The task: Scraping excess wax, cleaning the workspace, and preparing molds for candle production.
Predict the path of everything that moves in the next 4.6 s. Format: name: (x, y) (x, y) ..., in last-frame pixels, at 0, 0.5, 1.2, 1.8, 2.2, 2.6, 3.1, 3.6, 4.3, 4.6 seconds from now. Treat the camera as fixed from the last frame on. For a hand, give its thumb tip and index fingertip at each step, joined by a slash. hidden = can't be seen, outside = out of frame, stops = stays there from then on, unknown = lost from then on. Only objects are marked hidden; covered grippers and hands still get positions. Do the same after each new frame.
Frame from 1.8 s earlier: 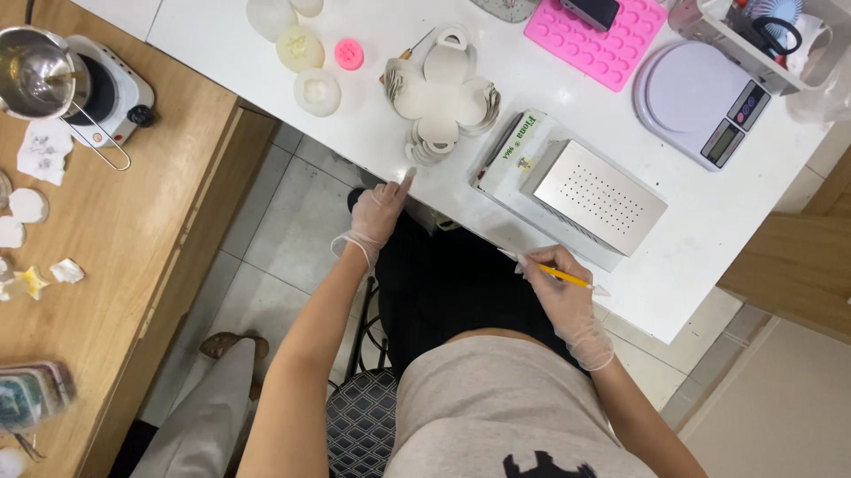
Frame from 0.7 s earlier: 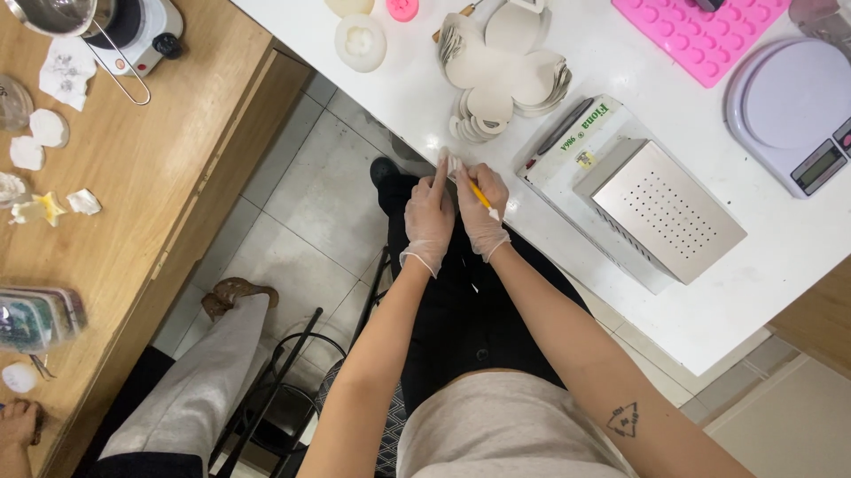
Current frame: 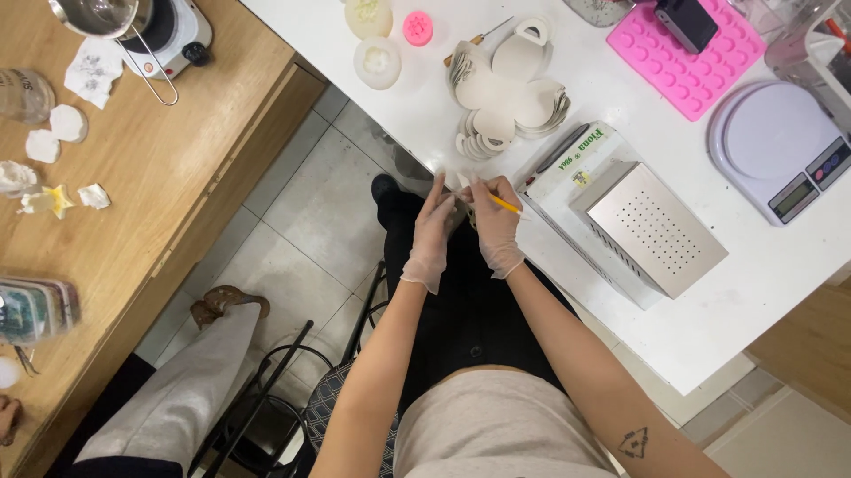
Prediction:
yellow craft knife: (500, 202) (496, 198) outside outside outside outside outside outside outside outside
left hand: (451, 199)/(443, 173) (388, 196)/(399, 169) outside outside outside outside outside outside outside outside
right hand: (476, 179)/(477, 192) (447, 179)/(454, 188) outside outside outside outside outside outside outside outside

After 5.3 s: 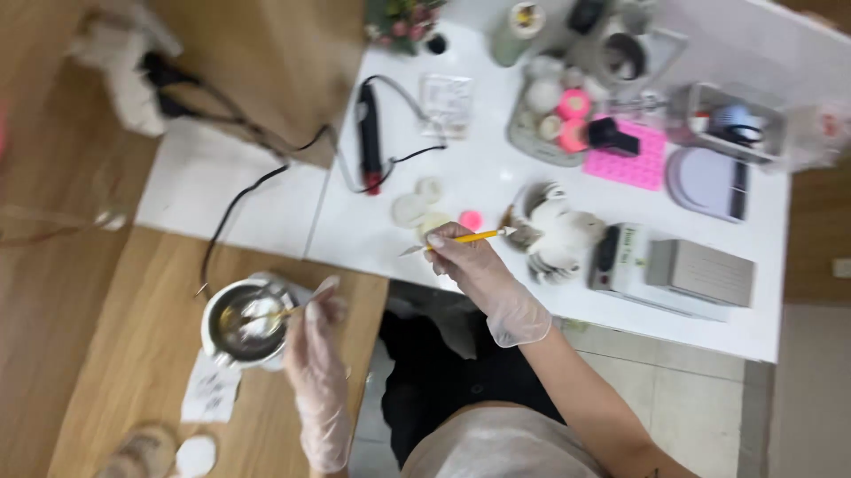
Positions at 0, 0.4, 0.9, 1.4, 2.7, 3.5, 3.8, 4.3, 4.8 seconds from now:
yellow craft knife: (468, 238) (780, 149) (677, 103) (653, 117) stops
black heat gun with red nozzle: (370, 137) (370, 137) (370, 137) (370, 137) (380, 97) (764, 195) (737, 161) (723, 124) (692, 116)
small black handheld camera: (613, 138) (613, 138) (613, 138) (682, 129) (670, 185) stops
left hand: (315, 308)/(332, 288) (459, 267)/(465, 253) (634, 272)/(627, 265) (620, 265)/(614, 257) (394, 124)/(368, 112) (724, 237)/(702, 146) (717, 115)/(649, 41) (699, 106)/(655, 31) (704, 86)/(693, 27)
right hand: (443, 235)/(439, 239) (766, 130)/(758, 129) (671, 94)/(655, 107) (632, 157)/(634, 130) (654, 189)/(667, 165) (754, 194)/(803, 158) (725, 139)/(741, 143) (732, 93)/(739, 86) (728, 87)/(715, 91)

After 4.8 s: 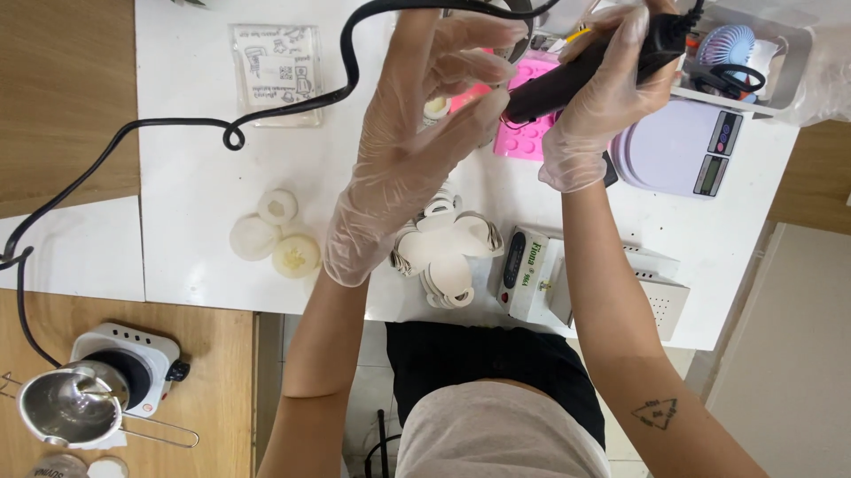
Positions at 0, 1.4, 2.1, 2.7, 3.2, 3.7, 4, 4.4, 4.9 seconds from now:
black heat gun with red nozzle: (592, 70) (571, 48) (575, 33) (553, 26) (555, 20) (542, 32) stops
left hand: (498, 103)/outside (464, 58)/outside (535, 64)/outside (555, 57)/outside (548, 52)/outside (541, 65)/outside stops
right hand: (637, 22)/(624, 25) (644, 25)/(610, 14) (625, 31)/outside (607, 19)/outside (614, 1)/outside (610, 8)/outside outside (602, 3)/outside (608, 1)/outside

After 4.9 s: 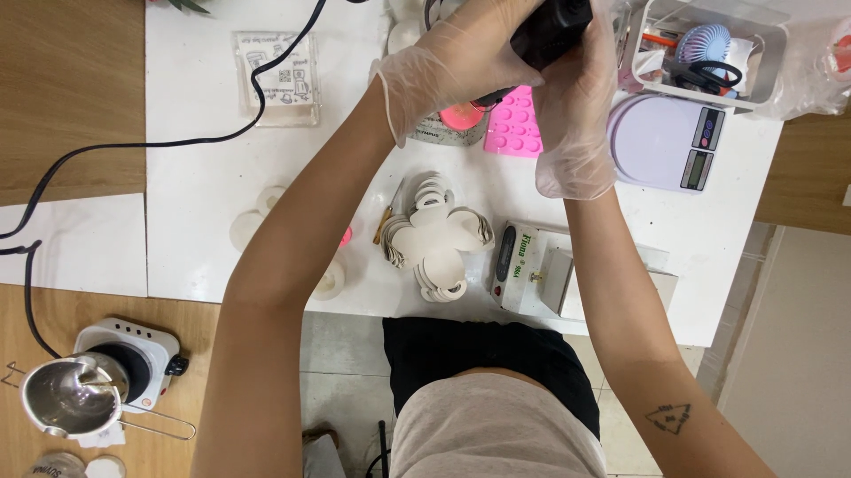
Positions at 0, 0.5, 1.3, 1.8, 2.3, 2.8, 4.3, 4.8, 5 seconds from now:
black heat gun with red nozzle: (537, 45) (533, 42) (541, 46) (365, 132) (190, 146) (167, 182) (177, 180) stops
small black handheld camera: hidden hidden hidden (587, 126) (572, 119) (537, 106) (510, 97) (530, 96) (520, 93)
left hand: (532, 80)/outside (531, 78)/outside (536, 79)/outside (382, 145)/(398, 50) (190, 178)/(165, 71) (209, 181)/(186, 107) (227, 169)/(192, 123) (226, 164)/(198, 125) (224, 162)/(200, 125)
right hand: (599, 20)/outside (547, 35)/(551, 7) (609, 15)/outside (577, 152)/(618, 102) (565, 147)/(581, 131) (532, 124)/(537, 90) (510, 114)/(510, 86) (534, 111)/(531, 76) (536, 114)/(533, 75)

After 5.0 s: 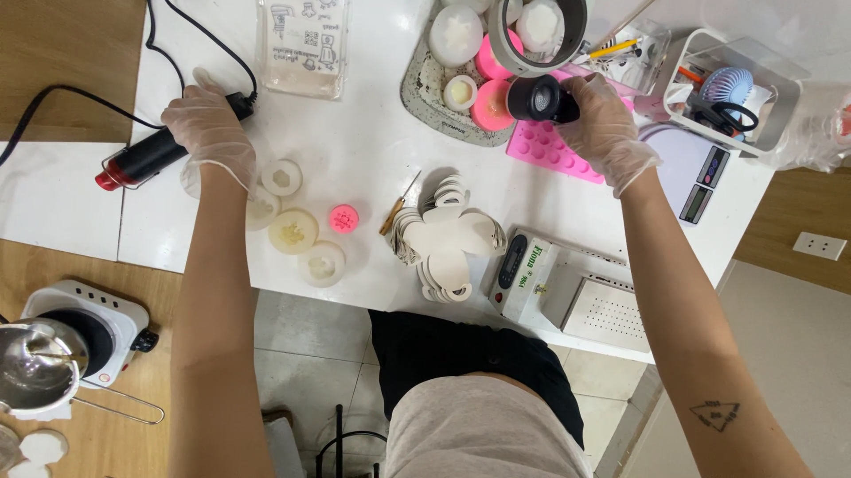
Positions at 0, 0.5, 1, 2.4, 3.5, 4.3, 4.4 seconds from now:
black heat gun with red nozzle: (170, 143) (173, 151) (192, 160) (180, 165) stops
small black handheld camera: (547, 101) (574, 120) (648, 48) (633, 147) (573, 141) (564, 140) (563, 141)
left hand: (224, 131)/(201, 87) (228, 139)/(197, 84) (242, 170)/(205, 114) (403, 156)/(395, 128) (435, 138)/(420, 88) (466, 181)/(461, 129) (465, 184)/(461, 135)
right hand: (561, 125)/(564, 85) (588, 142)/(590, 111) (651, 103)/(666, 39) (623, 182)/(640, 148) (561, 171)/(598, 105) (561, 169)/(579, 131) (561, 165)/(579, 138)

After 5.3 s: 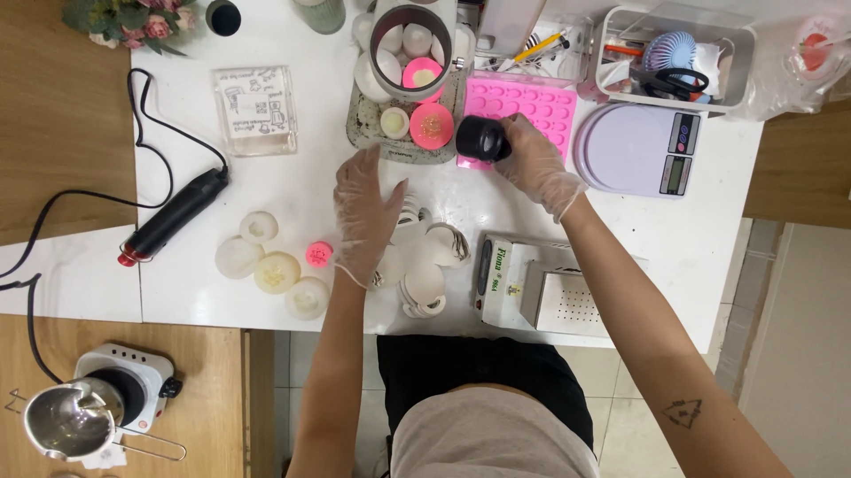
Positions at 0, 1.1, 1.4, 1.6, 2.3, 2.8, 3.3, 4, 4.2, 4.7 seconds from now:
small black handheld camera: (488, 139) (465, 125) (469, 124) (470, 123) (467, 122) (474, 118) stops
left hand: (403, 184)/(373, 141) (364, 210)/(334, 173) (362, 210)/(333, 175) (362, 211)/(334, 175) (362, 210)/(333, 173) (361, 211)/(332, 172) (363, 218)/(333, 178) (361, 229)/(336, 189) (357, 233)/(333, 193) (356, 258)/(333, 219)
right hand: (496, 163)/(498, 127) (482, 135)/(472, 112) (483, 140)/(475, 114) (486, 139)/(479, 115) (486, 139)/(477, 105) (504, 156)/(500, 94) (558, 189)/(573, 132) (551, 247)/(572, 203) (551, 251)/(575, 210) (562, 263)/(580, 225)

